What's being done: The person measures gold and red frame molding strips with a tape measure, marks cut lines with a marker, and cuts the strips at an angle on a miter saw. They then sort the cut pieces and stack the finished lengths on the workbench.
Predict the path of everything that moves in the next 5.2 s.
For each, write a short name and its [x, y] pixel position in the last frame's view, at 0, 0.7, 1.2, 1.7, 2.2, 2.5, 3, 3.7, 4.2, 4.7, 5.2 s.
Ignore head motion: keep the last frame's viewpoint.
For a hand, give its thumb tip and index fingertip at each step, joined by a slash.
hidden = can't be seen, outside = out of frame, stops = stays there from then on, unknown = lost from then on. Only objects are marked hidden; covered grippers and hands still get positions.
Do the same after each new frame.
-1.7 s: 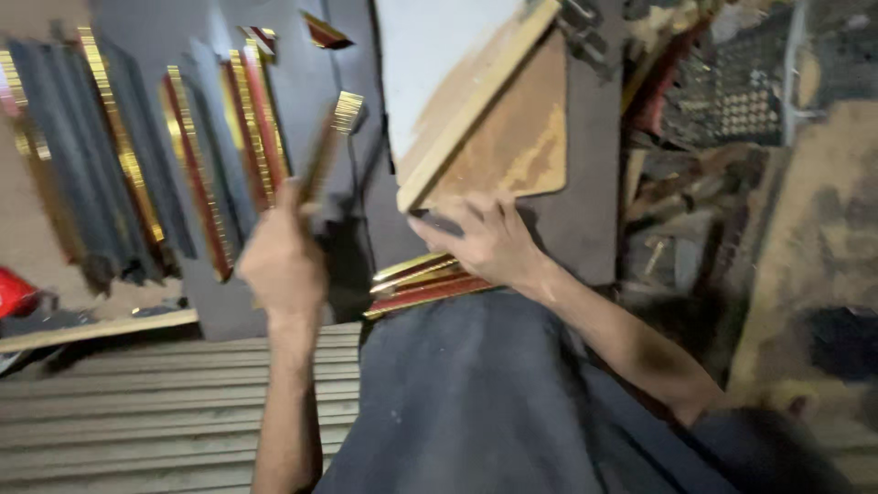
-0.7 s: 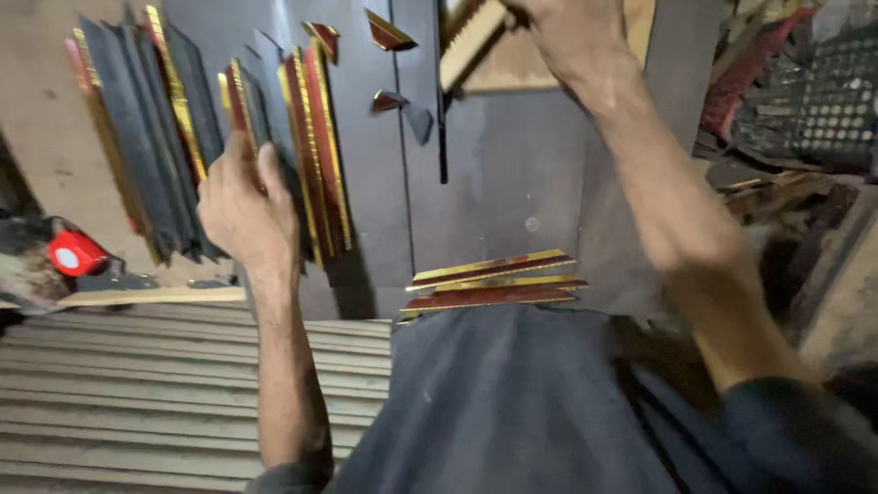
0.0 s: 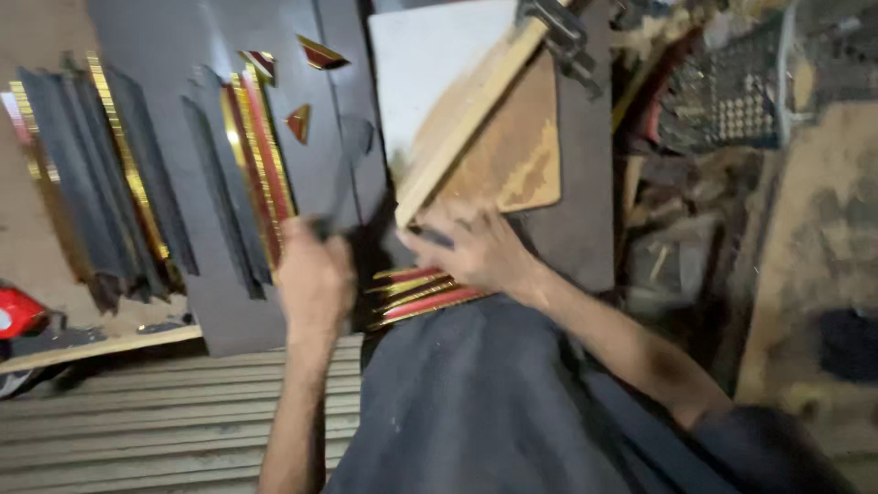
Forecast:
wooden miter sled with clamped fence: [469, 113] [464, 104] [469, 106] [466, 107] [461, 117] [459, 41] [469, 107] [465, 114] [464, 68] [469, 102] [466, 100]
red and gold molding strip: [329, 199] [438, 120] [446, 120] [441, 258] [441, 258] [441, 258] [441, 258] hidden hidden hidden hidden
red and gold molding strip: [226, 199] [226, 199] [217, 182] [392, 190] [445, 128] [407, 76] [449, 144] [444, 248] [444, 248] [444, 248] hidden
red and gold molding strip: hidden hidden hidden hidden [227, 177] [227, 177] [220, 156] [428, 137] [419, 94] [453, 120] [443, 248]
red and gold molding strip: hidden hidden hidden hidden hidden hidden hidden [230, 171] [230, 171] [226, 144] [441, 156]
left hand: [335, 229]/[314, 217] [381, 201]/[371, 191] [225, 208]/[212, 208] [359, 222]/[335, 197] [399, 194]/[388, 188] [324, 177]/[314, 176] [237, 202]/[223, 209] [385, 213]/[373, 191] [338, 183]/[331, 181] [242, 192]/[223, 194] [388, 228]/[379, 204]
right hand: [422, 260]/[412, 235] [438, 143]/[413, 137] [451, 151]/[435, 122] [421, 238]/[411, 217] [447, 174]/[437, 134] [429, 84]/[403, 64] [444, 152]/[434, 143] [431, 133]/[431, 124] [440, 102]/[412, 83] [450, 148]/[439, 133] [410, 188]/[408, 177]

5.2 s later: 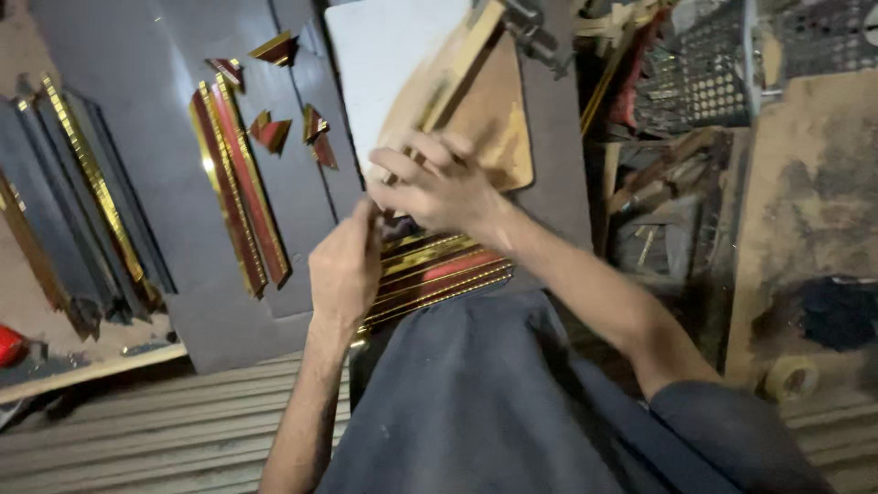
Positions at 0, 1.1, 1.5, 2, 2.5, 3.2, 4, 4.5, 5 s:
wooden miter sled with clamped fence: [431, 93] [437, 95] [433, 87] [429, 95] [420, 27] [436, 95] [419, 16] [431, 95] [431, 95]
red and gold molding strip: [412, 151] [415, 126] [419, 239] [419, 239] [419, 239] hidden hidden hidden hidden
red and gold molding strip: [226, 192] [197, 167] [377, 188] [411, 119] [402, 49] [432, 252] [432, 252] hidden hidden
red and gold molding strip: [252, 181] [252, 181] [252, 181] [252, 181] [252, 174] [402, 174] [359, 34] [389, 174] hidden
left hand: [364, 227]/[353, 204] [204, 208]/[187, 218] [353, 234]/[336, 222] [361, 198]/[354, 198] [262, 204]/[231, 203] [367, 228]/[351, 209] [247, 190]/[243, 189] [409, 264]/[380, 211] [409, 294]/[412, 236]
right hand: [382, 185]/[379, 174] [430, 130]/[411, 120] [405, 222]/[396, 211] [417, 152]/[406, 120] [407, 78]/[378, 70] [388, 202]/[387, 186] [384, 44]/[368, 24] [407, 160]/[407, 158] [490, 209]/[491, 202]

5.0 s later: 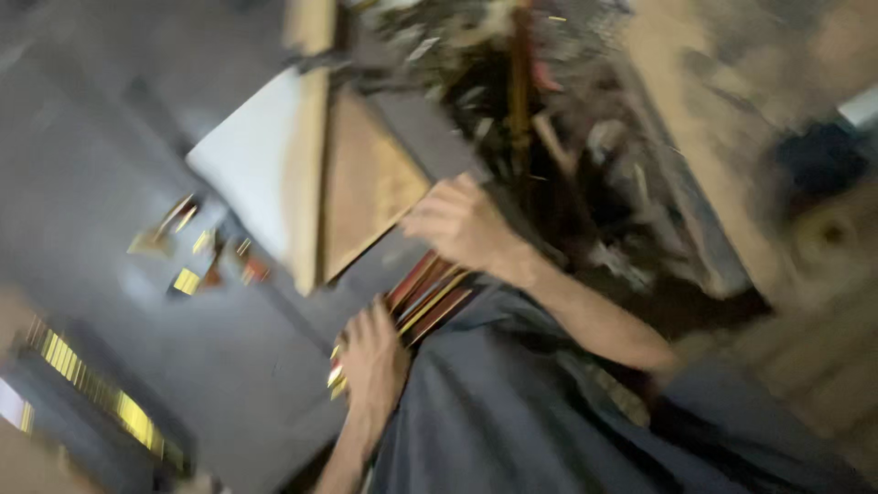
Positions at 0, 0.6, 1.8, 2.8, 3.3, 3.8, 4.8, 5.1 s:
stack of red and gold molding strips: [418, 302] [384, 299] [348, 344] [676, 123] [671, 118] hidden hidden [687, 95]
red and gold molding strip: hidden hidden hidden hidden hidden hidden [52, 385] outside
left hand: [398, 342]/[371, 291] [370, 337]/[366, 295] [381, 335]/[353, 274] [505, 258]/[451, 194] [501, 259]/[447, 212] [333, 292]/[308, 290] [88, 379]/[56, 398] [48, 420]/outside
right hand: [414, 235]/[410, 229] [438, 299]/[449, 271] [351, 395]/[336, 335] [700, 76]/[741, 85] [723, 80]/[750, 84] [604, 109]/[603, 116] [440, 229]/[441, 223] [448, 230]/[447, 224]

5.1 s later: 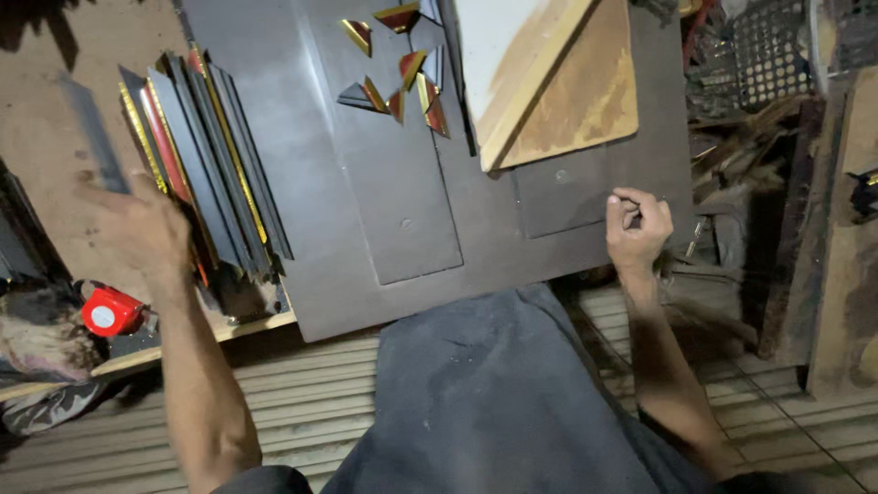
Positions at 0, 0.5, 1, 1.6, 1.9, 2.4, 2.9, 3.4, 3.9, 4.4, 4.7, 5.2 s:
wooden miter sled with clamped fence: [546, 55] [546, 55] [546, 55] [546, 50] [549, 91] [546, 95] [536, 3] [560, 81] [554, 80] [551, 82] [534, 0] [544, 70]
red and gold molding strip: [96, 144] [338, 158] [393, 168] [460, 180] [487, 158] [532, 108] [475, 3] [544, 120] [546, 242] stops
red and gold molding strip: hidden hidden hidden hidden hidden hidden hidden hidden [514, 117] [525, 107] [483, 10] [500, 217]
bunch of gray, red and gold molding strips: [206, 172] [206, 172] [206, 172] [206, 172] [206, 172] [206, 172] [206, 172] [230, 163] [234, 157] stops
left hand: [134, 177]/[72, 173] [338, 171]/[339, 151] outside [427, 222]/[409, 198] [458, 202]/[448, 187] [483, 185]/[471, 174] [232, 153]/[201, 149] [293, 167]/[273, 165] [482, 192]/[471, 170] [472, 187]/[459, 184] [298, 167]/[273, 167] [266, 210]/[249, 212]
right hand: [611, 191]/[616, 185] [607, 193]/[612, 190] [606, 189]/[613, 187] [528, 103]/[532, 68] [511, 162]/[518, 131] [531, 149]/[526, 102] [507, 28]/[502, 9] [529, 128]/[519, 126] [495, 146]/[497, 126] [526, 133]/[506, 126] [502, 32]/[500, 29] [514, 190]/[507, 188]

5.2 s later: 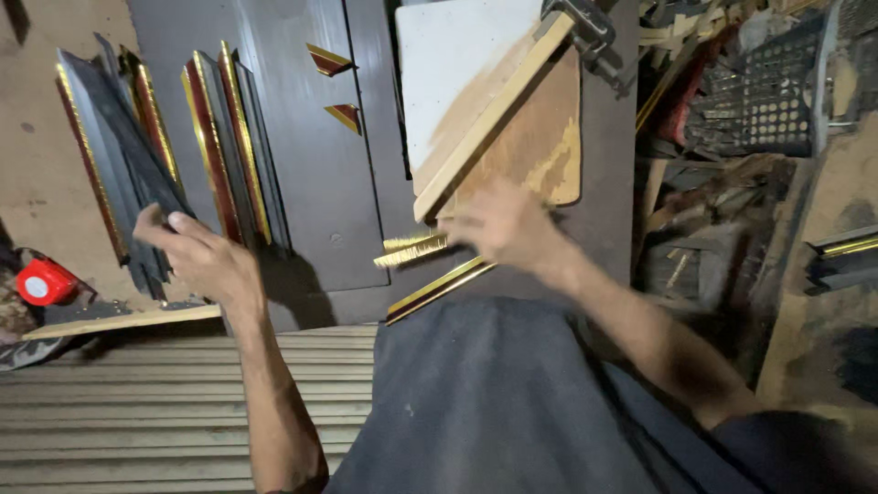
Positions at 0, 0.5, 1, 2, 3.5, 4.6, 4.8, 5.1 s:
wooden miter sled with clamped fence: [490, 103] [485, 112] [483, 17] [485, 111] [491, 110] [487, 31] [492, 103] [496, 107]
red and gold molding strip: [432, 244] [474, 270] [474, 270] [474, 270] hidden hidden hidden hidden
red and gold molding strip: [137, 151] [444, 145] [418, 14] [445, 272] hidden hidden hidden hidden
red and gold molding strip: [213, 151] [213, 151] [197, 121] [446, 146] hidden hidden hidden hidden
red and gold molding strip: hidden hidden hidden hidden hidden [469, 49] [474, 115] [441, 249]
red and gold molding strip: [247, 144] [247, 144] [247, 144] [247, 144] [247, 144] [247, 144] [248, 125] [237, 120]
left hand: [190, 212]/[177, 210] [396, 200]/[386, 190] [240, 171]/[217, 162] [399, 206]/[390, 191] [217, 204]/[199, 201] [238, 174]/[198, 166] [247, 183]/[232, 177] [247, 179]/[237, 177]
right hand: [448, 220]/[441, 216] [437, 141]/[445, 116] [450, 11]/[451, 10] [447, 134]/[449, 124] [430, 223]/[424, 200] [457, 70]/[469, 61] [492, 146]/[470, 120] [468, 228]/[457, 222]

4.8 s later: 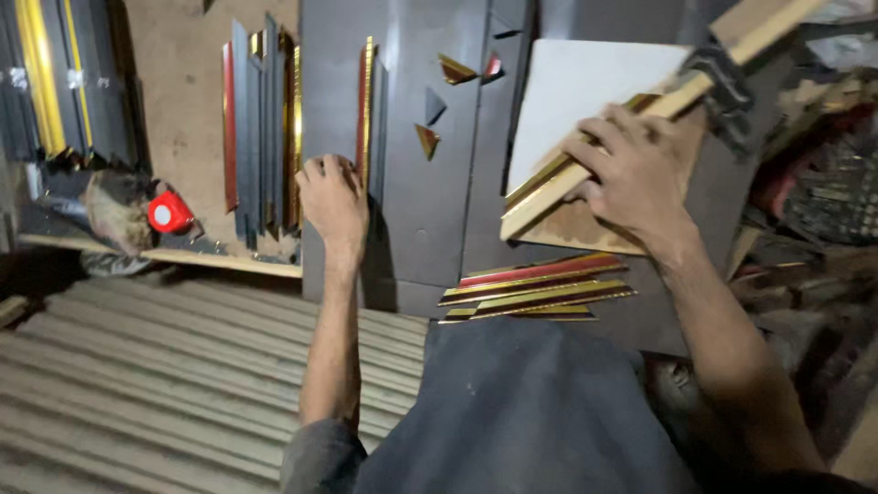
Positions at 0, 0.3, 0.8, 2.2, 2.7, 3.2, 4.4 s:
wooden miter sled with clamped fence: [604, 144] [606, 149] [606, 149] [606, 149] [596, 151] [625, 56] [608, 147]
red and gold molding strip: [579, 151] [510, 269] hidden hidden hidden hidden hidden
red and gold molding strip: [365, 117] [359, 111] [559, 163] [505, 274] hidden hidden hidden
red and gold molding strip: [380, 137] [380, 137] [380, 137] [372, 152] [567, 161] [553, 42] [513, 265]
bunch of gray, red and gold molding strips: [261, 134] [261, 134] [261, 134] [261, 134] [261, 134] [261, 134] [321, 143]
left hand: [348, 166]/[336, 159] [351, 163]/[341, 160] [489, 231]/[485, 206] [391, 202]/[370, 184] [489, 214]/[483, 200] [327, 115]/[314, 110] [358, 156]/[341, 143]
right hand: [588, 183]/[573, 155] [541, 255]/[532, 247] [508, 189]/[523, 179] [529, 269]/[525, 247] [555, 176]/[557, 147] [585, 57]/[574, 48] [554, 256]/[541, 247]

